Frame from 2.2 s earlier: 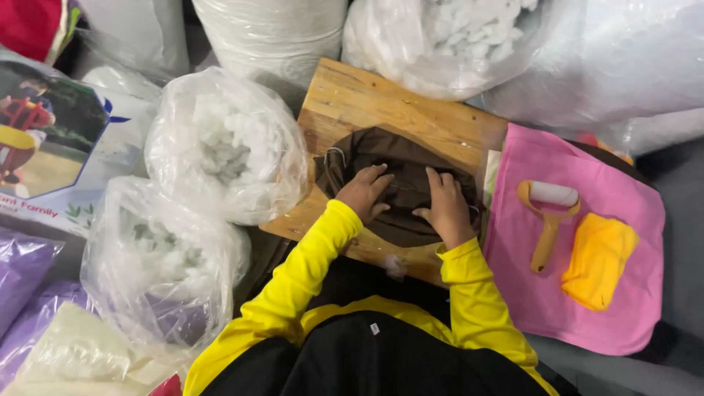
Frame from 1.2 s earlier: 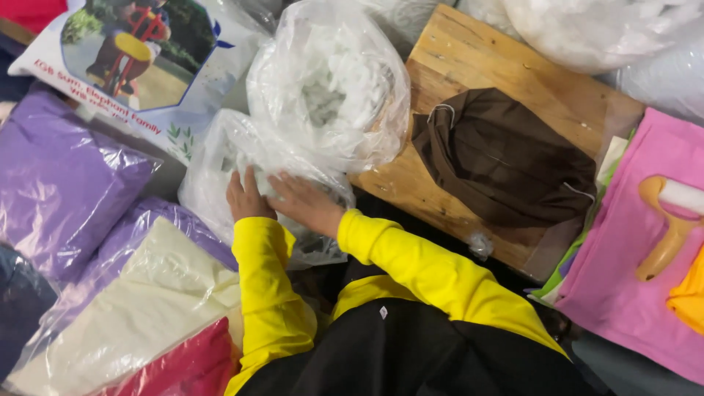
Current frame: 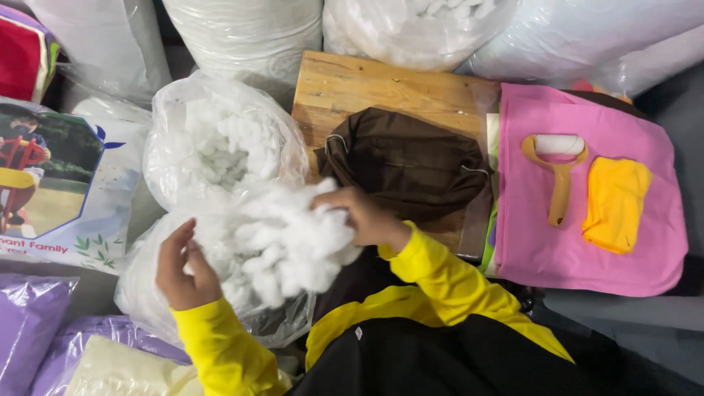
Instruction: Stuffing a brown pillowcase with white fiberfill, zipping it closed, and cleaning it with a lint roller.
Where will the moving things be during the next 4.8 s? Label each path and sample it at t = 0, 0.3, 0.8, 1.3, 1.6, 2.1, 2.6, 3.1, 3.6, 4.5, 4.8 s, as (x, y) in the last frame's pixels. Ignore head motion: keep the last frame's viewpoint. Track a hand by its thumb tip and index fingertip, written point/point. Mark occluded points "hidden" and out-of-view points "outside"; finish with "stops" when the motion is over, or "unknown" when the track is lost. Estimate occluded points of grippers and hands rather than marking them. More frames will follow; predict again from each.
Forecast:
handful of white fiberfill: (295, 240) (413, 154) (396, 166) (399, 166) (411, 163) (399, 162) (401, 167) (403, 160) (406, 164) stops
left hand: (187, 244)/(190, 221) (416, 212)/(401, 150) (377, 178)/(384, 149) (380, 179)/(383, 169) (389, 190)/(388, 142) (386, 167)/(381, 148) (381, 180)/(385, 158) (415, 189)/(414, 164) (351, 152)/(336, 143) (343, 141)/(352, 126) (409, 175)/(408, 159)
right hand: (320, 246)/(304, 209) (420, 169)/(425, 156) (450, 174)/(441, 162) (420, 182)/(411, 166) (449, 166)/(450, 151) (431, 164)/(435, 140) (403, 174)/(400, 159) (415, 185)/(414, 170) (469, 165)/(480, 161) (479, 151)/(469, 128) (420, 178)/(418, 174)

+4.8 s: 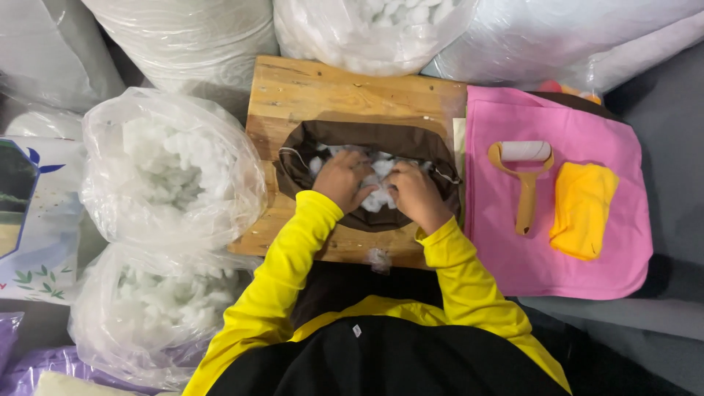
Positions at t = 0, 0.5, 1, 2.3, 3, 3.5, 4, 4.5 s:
handful of white fiberfill: hidden hidden hidden hidden hidden (199, 274) (137, 294) (212, 277)
left hand: (376, 187)/(374, 172) (360, 182)/(360, 170) (356, 188)/(363, 172) (215, 308)/(174, 275) (185, 315)/(138, 281) (217, 279)/(211, 272) (150, 301)/(131, 285) (165, 301)/(154, 303)
right hand: (387, 190)/(385, 185) (398, 187)/(389, 171) (382, 186)/(378, 164) (215, 299)/(185, 270) (194, 281)/(182, 264) (191, 314)/(185, 266) (168, 312)/(143, 285) (242, 302)/(207, 281)

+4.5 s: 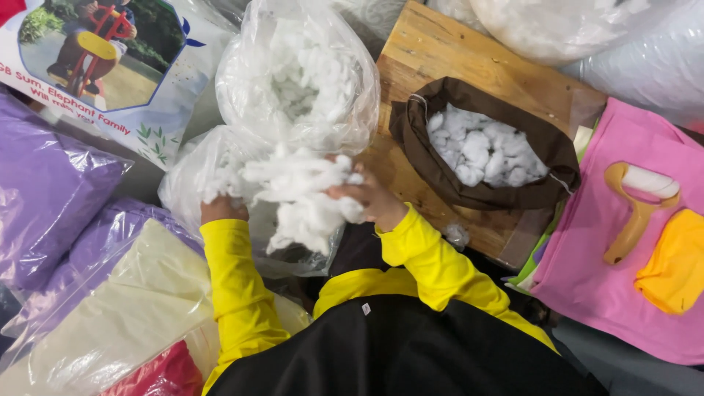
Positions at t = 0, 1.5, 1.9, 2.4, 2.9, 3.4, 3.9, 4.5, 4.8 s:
handful of white fiberfill: (299, 194) (525, 146) (502, 145) (504, 150) (481, 150) (488, 146) (513, 147) (495, 144) (501, 142)
left hand: (240, 204)/(229, 202) (460, 171)/(494, 125) (456, 162)/(468, 143) (457, 157)/(464, 120) (440, 146)/(442, 134) (468, 157)/(471, 144) (479, 155)/(487, 132) (452, 155)/(459, 128) (456, 162)/(460, 151)
right hand: (345, 219)/(317, 190) (523, 156)/(559, 126) (494, 156)/(498, 151) (507, 160)/(522, 139) (489, 160)/(496, 149) (480, 172)/(487, 151) (508, 144)/(524, 126) (470, 154)/(475, 129) (498, 169)/(498, 164)

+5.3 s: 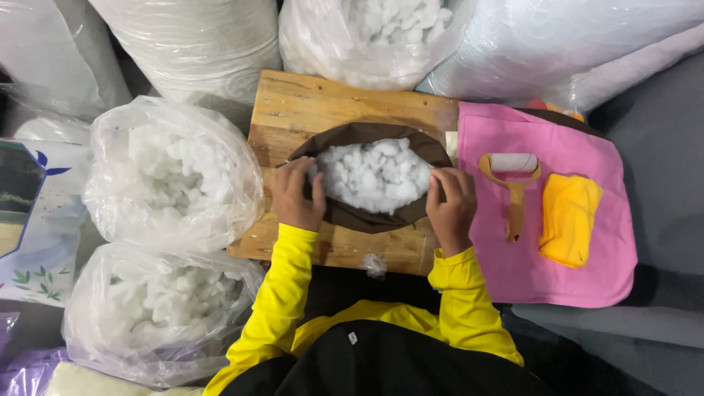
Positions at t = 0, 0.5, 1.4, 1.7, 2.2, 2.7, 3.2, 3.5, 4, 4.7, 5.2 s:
brown pillowcase: (372, 177) (368, 176) (369, 190) (369, 193) (363, 190) (363, 192) (374, 191) (366, 186) stops
handful of white fiberfill: (373, 175) (373, 175) (373, 175) (375, 185) (366, 188) (369, 182) (370, 181) (368, 185) (365, 180) stops
left hand: (319, 175)/(313, 161) (329, 183)/(281, 160) (310, 185)/(275, 165) (316, 191)/(298, 174) (319, 190)/(293, 163) (385, 214)/(390, 193) (312, 192)/(314, 170) (339, 186)/(340, 180) (346, 182)/(344, 166) (284, 254)/(281, 249) (192, 319)/(132, 287)
right hand: (433, 176)/(431, 172) (432, 179)/(452, 159) (437, 187)/(454, 170) (362, 200)/(350, 190) (456, 189)/(470, 184) (453, 173)/(471, 175) (350, 194)/(340, 182) (394, 212)/(390, 186) (389, 183)/(387, 164) (362, 198)/(359, 187) (187, 306)/(156, 295)

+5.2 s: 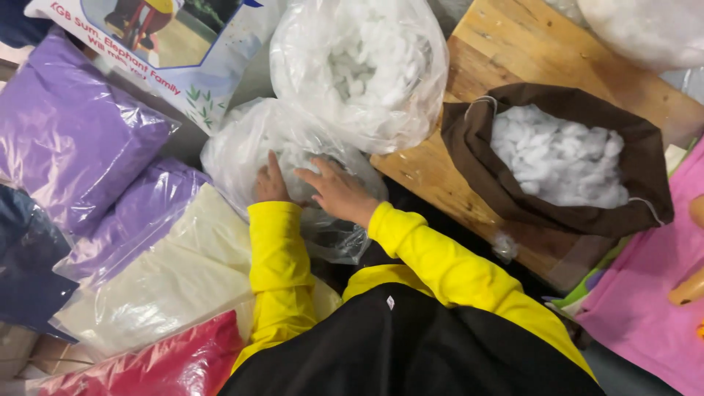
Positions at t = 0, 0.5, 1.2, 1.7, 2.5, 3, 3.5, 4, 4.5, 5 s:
brown pillowcase: (558, 158) (558, 158) (558, 158) (558, 158) (558, 158) (558, 158) (558, 158) (575, 168) (551, 160) (551, 160)
handful of white fiberfill: hidden (298, 179) (382, 182) (571, 167) (584, 164) (569, 171) (548, 162) (584, 158) (560, 158) (569, 149)
left hand: (301, 205)/(269, 152) (300, 206)/(270, 163) (378, 209)/(376, 177) (509, 170)/(517, 137) (520, 197)/(563, 115) (538, 173)/(556, 142) (500, 154)/(509, 143) (500, 186)/(540, 153) (500, 172)/(529, 138) (556, 178)/(578, 161)
right hand: (317, 194)/(297, 171) (306, 200)/(301, 180) (380, 215)/(389, 188) (628, 216)/(659, 150) (616, 197)/(649, 131) (627, 193)/(627, 180) (564, 190)/(572, 169) (536, 173)/(534, 159) (582, 187)/(589, 173) (697, 204)/(694, 188)

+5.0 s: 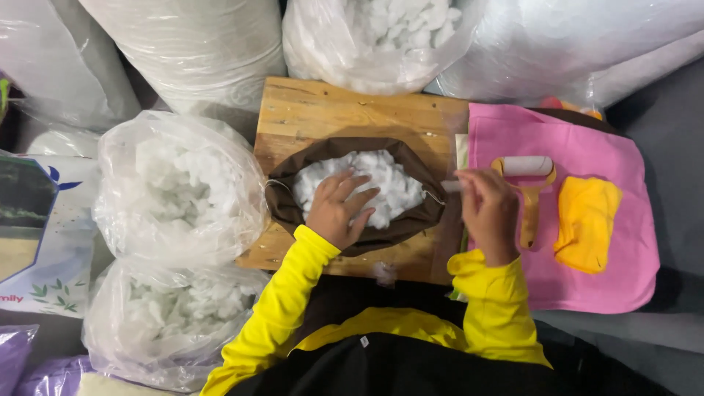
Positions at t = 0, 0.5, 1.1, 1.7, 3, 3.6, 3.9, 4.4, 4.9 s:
brown pillowcase: (356, 195) (356, 195) (356, 195) (359, 197) (417, 204) (383, 176) (380, 192) (380, 184) (378, 179)
left hand: (373, 210)/(378, 191) (367, 204)/(369, 198) (333, 214)/(323, 182) (302, 194)/(300, 197) (268, 203)/(268, 141) (284, 236)/(285, 216) (381, 238)/(388, 235) (392, 221)/(395, 197) (386, 212)/(368, 202)
right hand: (465, 184)/(455, 175) (465, 177)/(458, 164) (422, 201)/(426, 188) (421, 189)/(428, 187) (580, 177)/(566, 151) (466, 215)/(480, 186) (463, 250)/(442, 237) (398, 159)/(410, 132) (355, 127)/(358, 103)

